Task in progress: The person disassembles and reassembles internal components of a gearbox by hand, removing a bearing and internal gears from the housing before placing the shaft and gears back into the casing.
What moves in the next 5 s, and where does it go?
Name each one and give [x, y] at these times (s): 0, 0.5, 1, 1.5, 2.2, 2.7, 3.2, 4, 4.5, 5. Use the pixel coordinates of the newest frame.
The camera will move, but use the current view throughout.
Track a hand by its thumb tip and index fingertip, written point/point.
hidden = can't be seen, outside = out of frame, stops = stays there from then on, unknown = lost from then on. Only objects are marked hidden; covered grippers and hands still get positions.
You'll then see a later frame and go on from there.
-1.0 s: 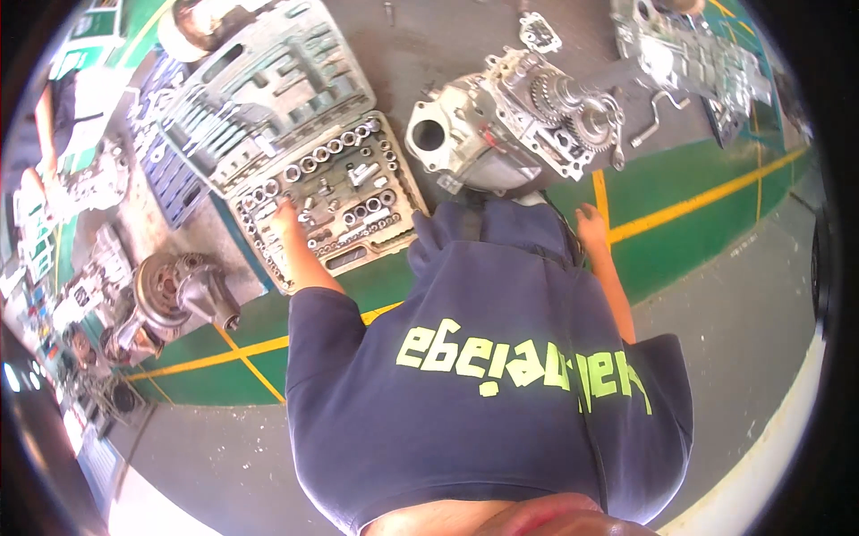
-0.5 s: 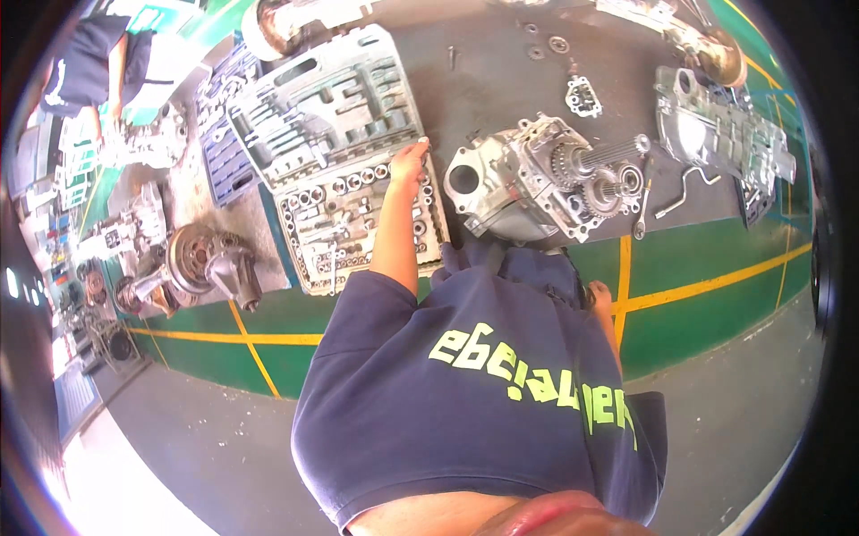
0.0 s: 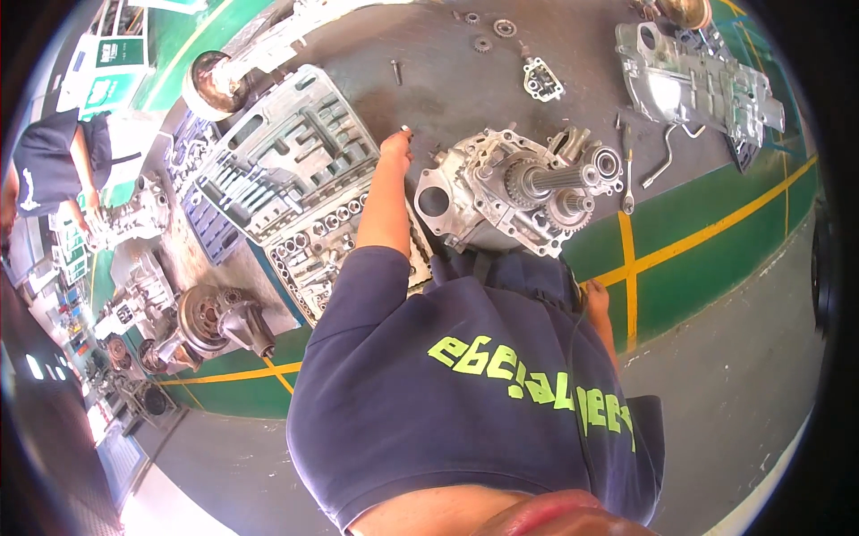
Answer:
small round metal bearing: [405, 130] [384, 125] [402, 110] stops
aluminium gearbox end housing: [580, 153] [580, 153] [580, 153] [583, 154] [717, 221] [631, 174] [593, 163] [554, 179] [544, 170] [548, 190]
left hand: [410, 127]/[411, 136] [388, 126]/[385, 132] [393, 192]/[395, 196] [420, 211]/[419, 201] [439, 180]/[441, 191] [451, 166]/[461, 166] [450, 169]/[458, 167] [481, 158]/[482, 144] [472, 141]/[484, 140] [521, 297]/[523, 269]
right hand: [588, 282]/[588, 279] [588, 269]/[590, 267] [591, 194]/[624, 180] [586, 159]/[619, 144] [777, 270]/[792, 240] [721, 158]/[774, 150] [623, 142]/[708, 132] [564, 181]/[643, 147] [538, 181]/[624, 141] [530, 317]/[535, 298]

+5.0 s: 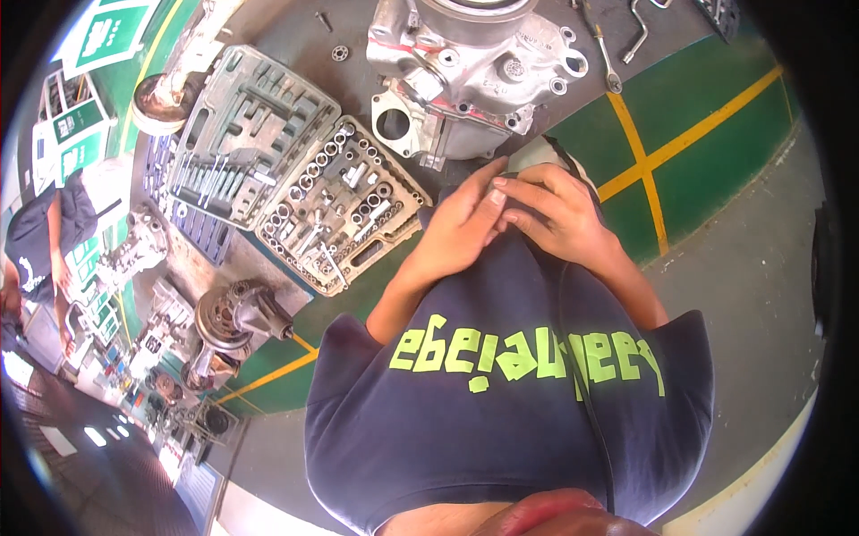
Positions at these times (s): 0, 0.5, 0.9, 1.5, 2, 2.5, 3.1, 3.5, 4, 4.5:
bent speed handle wrench: [636, 19] [636, 19] [636, 19] [636, 19] [636, 19] [636, 19] [638, 19] [649, 21] [762, 131] [715, 13]
handful of dark bolts: hidden [574, 175] [520, 192] [499, 172] [382, 118] hidden hidden hidden hidden hidden
left hand: [496, 187]/[494, 160] [580, 185]/[533, 142] [521, 183]/[479, 173] [492, 164]/[475, 162] [378, 122]/[364, 115] [415, 97]/[407, 90] [380, 128]/[364, 122] [375, 130]/[364, 124] [379, 119]/[371, 116] [382, 124]/[362, 119]
right hand: [515, 210]/[508, 181] [585, 160]/[579, 138] [526, 14]/[504, 1] [512, 32]/[486, 17] [521, 15]/[506, 7] [583, 67]/[574, 60] [623, 56]/[628, 67] [640, 54]/[637, 57] [708, 57]/[702, 71] unknown

